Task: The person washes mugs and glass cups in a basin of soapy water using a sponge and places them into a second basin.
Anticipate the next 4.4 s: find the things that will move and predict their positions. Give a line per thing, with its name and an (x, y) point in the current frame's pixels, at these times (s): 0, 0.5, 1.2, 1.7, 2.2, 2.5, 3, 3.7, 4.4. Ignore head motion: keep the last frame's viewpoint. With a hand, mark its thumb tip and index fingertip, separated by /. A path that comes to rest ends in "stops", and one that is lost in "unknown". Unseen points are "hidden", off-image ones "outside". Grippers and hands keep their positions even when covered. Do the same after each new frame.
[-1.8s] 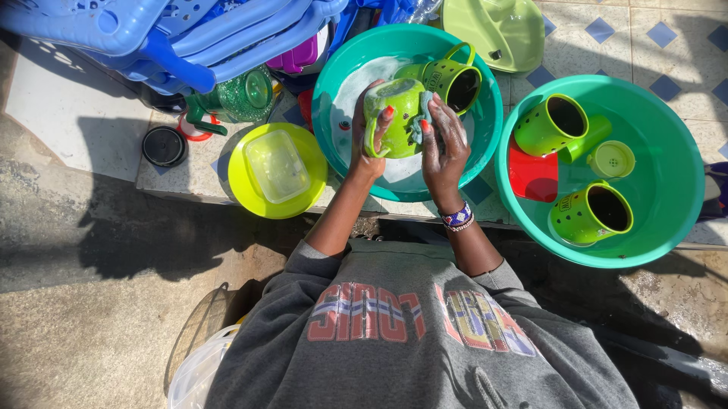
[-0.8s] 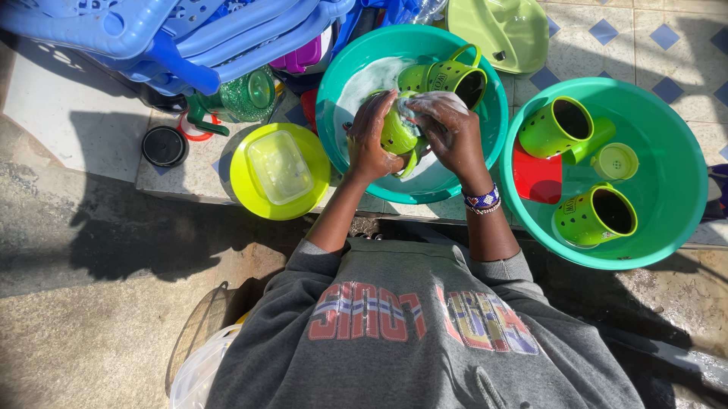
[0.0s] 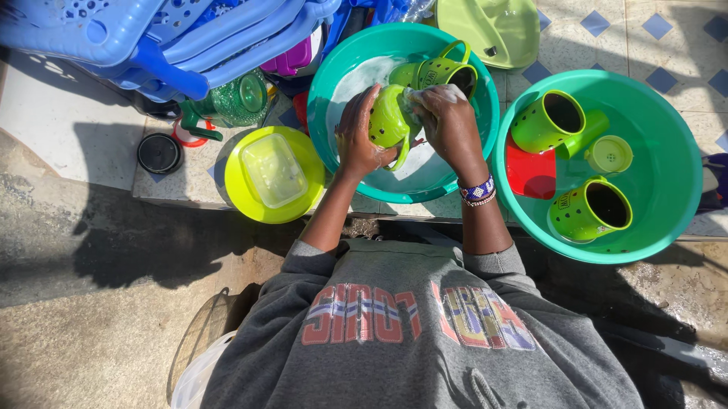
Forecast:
blue-green sponge: (411, 103) (404, 111) (400, 117) (410, 127) (406, 117) (398, 124) (421, 90) (409, 93) (398, 102)
left hand: (405, 137)/(378, 85) (409, 146)/(380, 95) (414, 161)/(381, 93) (416, 156)/(387, 98) (416, 158)/(377, 90) (413, 156)/(372, 88) (414, 155)/(364, 78) (414, 147)/(382, 93) (412, 146)/(382, 94)
right hand: (418, 112)/(412, 93) (409, 124)/(406, 105) (407, 131)/(405, 115) (420, 136)/(414, 119) (413, 127)/(405, 107) (406, 141)/(396, 120) (430, 96)/(420, 82) (423, 117)/(410, 88) (408, 123)/(402, 100)

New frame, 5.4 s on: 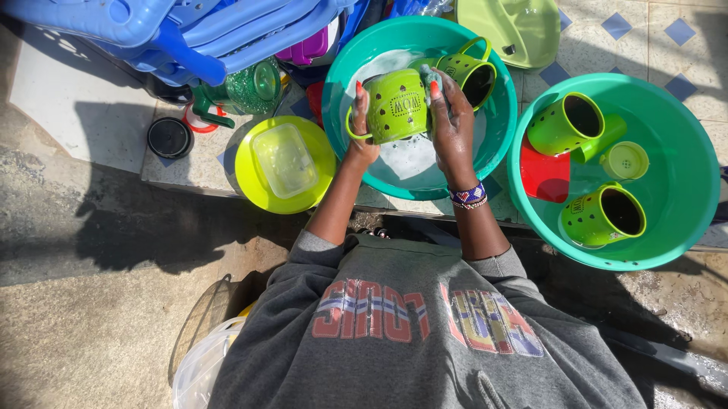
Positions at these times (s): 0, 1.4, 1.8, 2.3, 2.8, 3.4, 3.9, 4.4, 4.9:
green mug with heart pattern: (396, 106) (423, 115) (410, 139) (420, 128) (425, 125) (422, 133) (411, 132) (436, 136) (418, 111)
blue-green sponge: (430, 83) hidden (435, 153) (489, 101) (456, 116) (437, 107) (454, 111) (469, 114) (450, 103)
left hand: (383, 115)/(365, 89) (402, 109)/(407, 81) (390, 105)/(410, 108) (405, 109)/(414, 98) (433, 135)/(435, 106) (419, 120)/(424, 97) (399, 117)/(402, 102) (403, 119)/(413, 113) (411, 120)/(418, 105)
right hand: (432, 91)/(431, 71) (400, 149)/(407, 132) (402, 176)/(419, 149) (499, 106)/(498, 110) (440, 120)/(442, 107) (438, 113)/(440, 108) (426, 108)/(431, 104) (470, 104)/(454, 100) (449, 116)/(459, 93)

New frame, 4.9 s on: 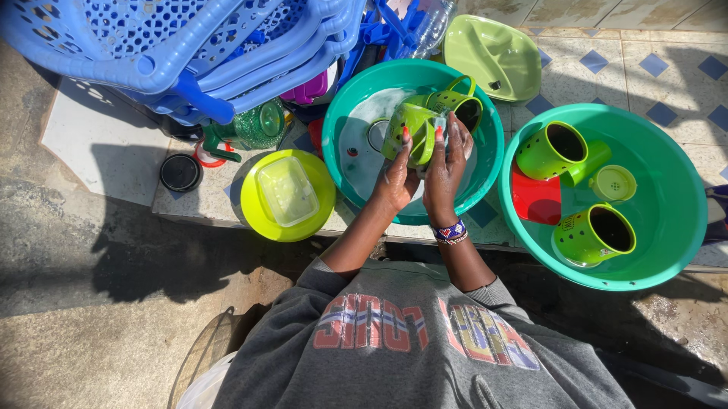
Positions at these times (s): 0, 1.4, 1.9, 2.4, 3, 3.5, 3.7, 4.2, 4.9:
green mug with heart pattern: (412, 134) (411, 153) (422, 152) (420, 148) (405, 141) (399, 137) (408, 132) stops
blue-green sponge: (440, 126) (441, 137) (449, 123) (449, 116) (428, 122) (433, 124) (410, 140) (407, 143) (425, 142)
left hand: (406, 143)/(413, 129) (384, 138)/(392, 125) (394, 138)/(408, 135) (396, 141)/(408, 133) (379, 127)/(401, 121) (401, 141)/(407, 128) (395, 140)/(407, 131) (399, 131)/(415, 123) (388, 137)/(400, 127)
right hand: (440, 137)/(448, 116) (439, 148)/(438, 136) (451, 129)/(452, 124) (448, 120)/(451, 121) (417, 132)/(425, 132) (426, 127)/(426, 117) (390, 154)/(395, 140) (402, 159)/(403, 146) (420, 151)/(415, 141)

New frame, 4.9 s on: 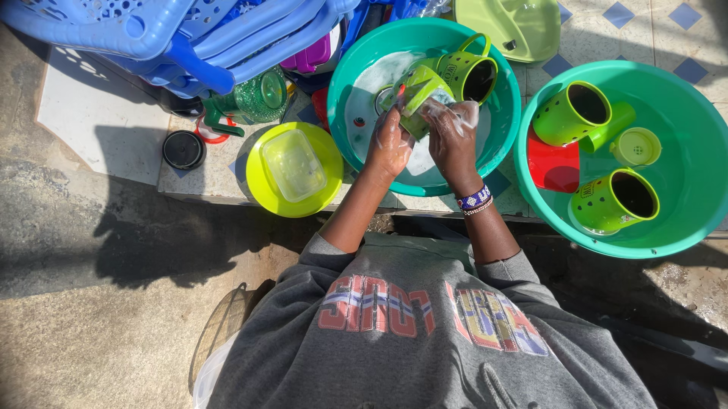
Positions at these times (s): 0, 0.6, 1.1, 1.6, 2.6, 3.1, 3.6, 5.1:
green mug with heart pattern: (422, 100) (421, 95) (419, 92) (406, 114) (408, 127) (416, 131) (415, 126) (412, 134)
blue-green sponge: (436, 109) (427, 112) (419, 103) (440, 88) (436, 97) (436, 82) (442, 86) hidden
left hand: (396, 106)/(408, 95) (396, 104)/(407, 86) (403, 109)/(410, 93) (379, 104)/(384, 92) (346, 80)/(367, 118) (368, 84)/(377, 115) (350, 77)/(371, 102) (389, 114)/(400, 101)
right hand: (431, 119)/(425, 108) (428, 133)/(427, 122) (417, 127)/(415, 118) (438, 112)/(441, 97) (440, 107)/(436, 94) (439, 84)/(434, 75) (448, 88)/(434, 75) (377, 178)/(403, 129)

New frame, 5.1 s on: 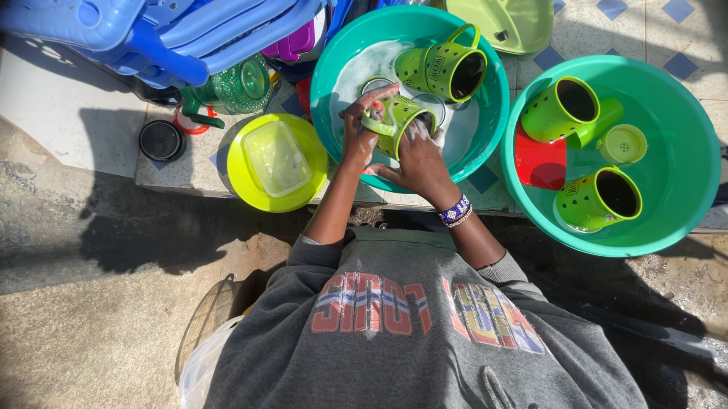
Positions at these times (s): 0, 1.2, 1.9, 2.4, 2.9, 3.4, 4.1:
green mug with heart pattern: (404, 126) (398, 140) (400, 137) (390, 142) (398, 149) (400, 142) (390, 110)
left hand: (380, 106)/(392, 92) (379, 165)/(370, 156) (391, 165)/(385, 160) (371, 167)/(394, 148) (412, 159)/(399, 152) (396, 166)/(403, 152) (370, 89)/(384, 91)
right hand: (368, 172)/(395, 121) (452, 132)/(463, 118) (450, 129)/(461, 115) (447, 135)/(458, 118) (447, 134)/(455, 120) (447, 132)/(458, 118) (458, 125)/(468, 117)

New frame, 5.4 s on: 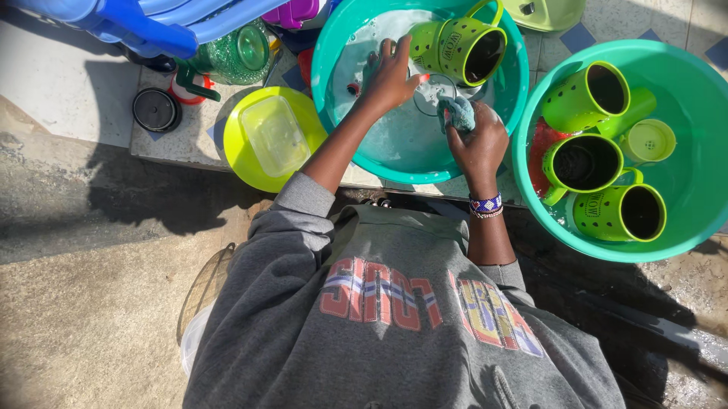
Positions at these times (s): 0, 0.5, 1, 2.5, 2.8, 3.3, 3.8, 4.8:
blue-green sponge: (456, 114) (452, 115) (451, 116) (399, 125) (394, 121) (454, 86) (420, 94) (374, 89)
clear glass cup: (433, 95) (433, 95) (433, 95) hidden hidden (401, 107) (388, 76) (379, 69)
left hand: (423, 77)/(409, 37) (406, 96)/(396, 93) (399, 91)/(388, 97) (383, 119)/(394, 101) (381, 118)/(387, 95) (403, 87)/(393, 82) (376, 64)/(363, 44) (366, 50)/(379, 45)
right hand: (449, 122)/(466, 106) (446, 128)/(463, 108) (445, 128)/(460, 108) (394, 143)/(405, 119) (402, 137)/(404, 123) (430, 88)/(433, 89) (431, 80)/(415, 68) (392, 109)/(384, 88)

